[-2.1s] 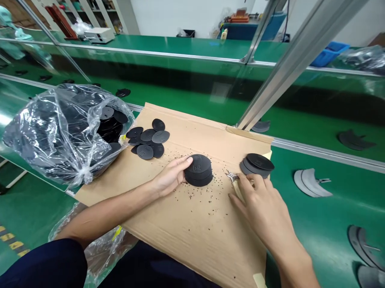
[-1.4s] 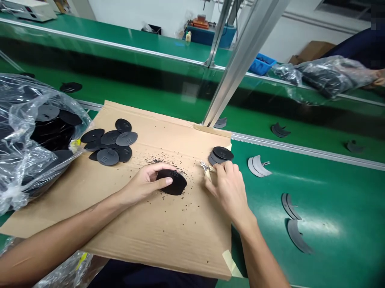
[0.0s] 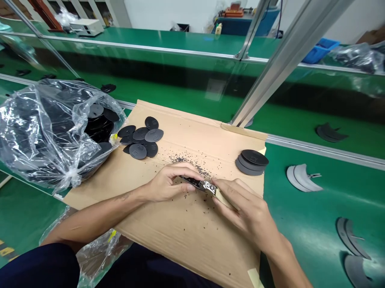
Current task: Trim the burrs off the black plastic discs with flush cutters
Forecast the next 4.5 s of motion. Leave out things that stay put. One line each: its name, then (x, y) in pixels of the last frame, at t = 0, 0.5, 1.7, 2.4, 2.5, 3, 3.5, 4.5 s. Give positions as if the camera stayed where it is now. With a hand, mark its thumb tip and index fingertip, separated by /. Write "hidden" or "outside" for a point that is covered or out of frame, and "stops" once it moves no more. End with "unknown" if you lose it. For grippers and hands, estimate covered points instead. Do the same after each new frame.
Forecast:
flush cutters with cream handles: (215, 192) (217, 186) (209, 192) (226, 182) (225, 183) (223, 183) (226, 180) (226, 180)
black disc and curved plate assembly: (196, 183) (195, 178) (191, 188) (182, 90) (181, 94) (180, 99) (165, 98) (165, 98)
black disc and gray curved plate assembly: (251, 162) (251, 162) (251, 162) (251, 162) (251, 162) (251, 162) (252, 164) (208, 192)
black curved plate with stem: (249, 122) (249, 122) (249, 122) (249, 122) (249, 122) (249, 122) (244, 120) (218, 114)
left hand: (197, 186)/(205, 179) (194, 179)/(192, 170) (193, 193)/(187, 182) (186, 93)/(185, 88) (185, 97)/(184, 93) (180, 97)/(177, 93) (225, 114)/(226, 111) (202, 193)/(213, 192)
right hand: (215, 196)/(208, 176) (218, 190)/(215, 168) (212, 198)/(203, 181) (226, 185)/(230, 179) (223, 187)/(230, 181) (219, 186)/(229, 182) (239, 174)/(241, 172) (220, 197)/(208, 191)

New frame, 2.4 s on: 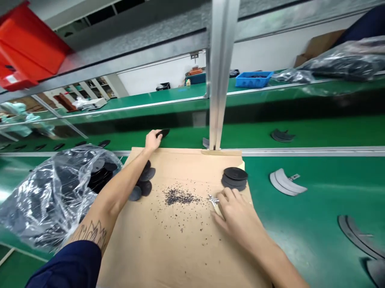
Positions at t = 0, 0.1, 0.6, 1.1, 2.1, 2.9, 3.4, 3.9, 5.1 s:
black disc and curved plate assembly: (162, 134) (163, 136) (166, 139) (140, 142) stops
black disc and gray curved plate assembly: (235, 178) (235, 178) (235, 178) (234, 180) (195, 219) (194, 225) (193, 230) (192, 231) (186, 228)
black curved plate with stem: (206, 142) (206, 142) (206, 142) (203, 147) (195, 144) stops
left hand: (166, 135)/(165, 132) (166, 137)/(165, 135) (164, 137)/(161, 135) (201, 143)/(201, 141) (185, 219)/(193, 214) (178, 225)/(186, 219) (175, 222)/(182, 223) (177, 232)/(182, 223) (182, 242)/(179, 225)
right hand: (215, 208)/(217, 200) (214, 210)/(218, 202) (211, 210)/(218, 203) (221, 193)/(223, 190) (201, 219)/(187, 214) (193, 224)/(183, 214) (192, 226)/(182, 216) (191, 228)/(181, 217) (188, 237)/(182, 201)

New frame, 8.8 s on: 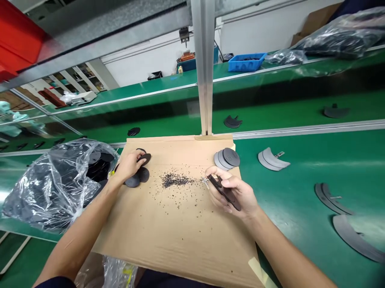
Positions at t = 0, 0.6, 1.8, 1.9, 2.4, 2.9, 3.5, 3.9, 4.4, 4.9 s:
black curved plate with stem: (224, 192) (194, 189) (178, 189) (177, 188) (177, 189) (168, 191) (168, 193) (168, 192) (173, 191) (176, 189)
black oval plastic disc: (144, 159) (171, 175) (179, 187) (178, 185) (179, 187) (171, 192) (172, 195) (172, 187) (176, 189) (179, 191)
left hand: (145, 158)/(145, 156) (171, 175)/(173, 172) (181, 188)/(184, 180) (181, 188)/(183, 181) (180, 190)/(183, 183) (182, 204)/(187, 183) (182, 202)/(184, 193) (178, 188)/(183, 178) (181, 190)/(183, 179) (184, 196)/(184, 186)
right hand: (219, 182)/(208, 173) (193, 186)/(191, 178) (182, 192)/(178, 188) (183, 192)/(178, 186) (183, 193)/(176, 188) (189, 200)/(178, 185) (182, 203)/(177, 200) (178, 202)/(177, 201) (181, 195)/(181, 200) (181, 196)/(179, 201)

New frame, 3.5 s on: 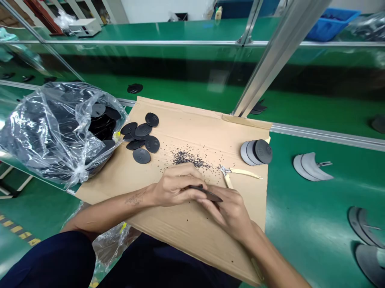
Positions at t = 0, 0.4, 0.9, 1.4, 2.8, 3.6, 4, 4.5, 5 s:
flush cutters with cream handles: (228, 172) (228, 172) (228, 172) (228, 172) (228, 172) (227, 173) (224, 168) (218, 177) (229, 168)
black curved plate with stem: (206, 194) (201, 190) (208, 190) (212, 190) (203, 192) (186, 169) (190, 166) (193, 171) (199, 173)
black oval plastic disc: (201, 190) (200, 179) (206, 183) (209, 186) (199, 188) (185, 157) (187, 162) (189, 168) (192, 167)
left hand: (207, 198)/(210, 187) (203, 178)/(210, 167) (204, 180)/(211, 169) (205, 186)/(211, 178) (207, 198)/(213, 186) (190, 145)/(202, 155) (199, 168)/(204, 159) (199, 173)/(208, 164) (198, 171)/(195, 164)
right hand: (202, 194)/(196, 189) (198, 192)/(194, 188) (203, 186)/(199, 190) (204, 187)/(198, 190) (207, 194)/(196, 182) (231, 185)/(233, 167) (230, 176)/(223, 166) (220, 180)/(217, 167) (223, 174)/(223, 159)

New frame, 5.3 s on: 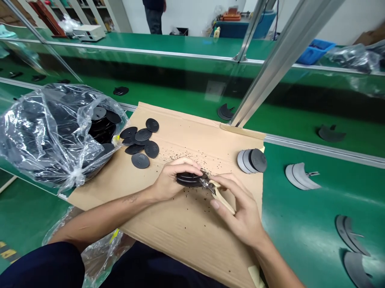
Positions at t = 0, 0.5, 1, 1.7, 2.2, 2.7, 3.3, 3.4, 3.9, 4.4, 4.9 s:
flush cutters with cream handles: (214, 190) (216, 187) (214, 186) (225, 182) (219, 184) (220, 179) stops
black curved plate with stem: (191, 182) (195, 186) (195, 187) (203, 118) (206, 98) (187, 98) stops
black oval plastic disc: (188, 176) (190, 180) (190, 182) (206, 110) (207, 94) (187, 96) stops
black curved plate with stem: (226, 112) (226, 112) (226, 112) (226, 112) (226, 112) (238, 103) (234, 187) (237, 184) (217, 191) (203, 201) (204, 191)
black oval plastic disc: (140, 161) (140, 161) (140, 161) (140, 161) (140, 161) (140, 161) (140, 161) (143, 158) (165, 177) (213, 199) (205, 189)
left hand: (198, 177)/(202, 173) (197, 182)/(205, 179) (198, 184)/(206, 181) (188, 122)/(188, 118) (187, 101)/(187, 100) (229, 97)/(225, 93) (171, 163)/(171, 158) (153, 158)/(153, 151) (167, 165)/(162, 167) (209, 185)/(204, 185) (207, 196)/(212, 181)
right hand: (211, 194)/(209, 176) (217, 188)/(214, 175) (217, 187)/(211, 176) (225, 182)/(227, 176) (215, 187)/(228, 181) (225, 179)/(225, 175) (225, 174)/(220, 172) (227, 172)/(221, 168) (213, 184)/(214, 189) (200, 196)/(208, 207) (210, 193)/(202, 187)

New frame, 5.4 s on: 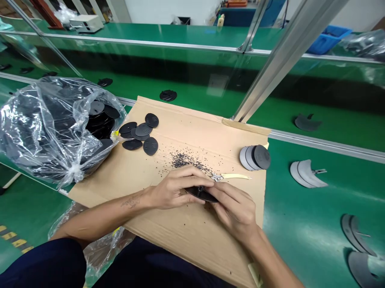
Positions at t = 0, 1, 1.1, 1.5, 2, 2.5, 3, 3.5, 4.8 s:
black curved plate with stem: (203, 194) (203, 194) (203, 192) (207, 198) (206, 209) (203, 204) (194, 178) (195, 179) (200, 176)
black oval plastic disc: (197, 190) (196, 190) (196, 188) (196, 193) (199, 202) (197, 199) (190, 173) (187, 176) (190, 169)
left hand: (205, 199)/(217, 183) (207, 197)/(212, 187) (206, 195)/(211, 183) (203, 193)/(210, 191) (205, 211)/(214, 202) (206, 205)/(212, 198) (199, 180)/(202, 171) (200, 185)/(203, 174) (195, 176)/(197, 163)
right hand: (210, 194)/(201, 188) (207, 193)/(198, 187) (206, 193)/(199, 187) (203, 197)/(204, 197) (207, 201)/(212, 198) (208, 198)/(211, 190) (227, 188)/(223, 173) (218, 191)/(215, 171) (213, 184)/(213, 168)

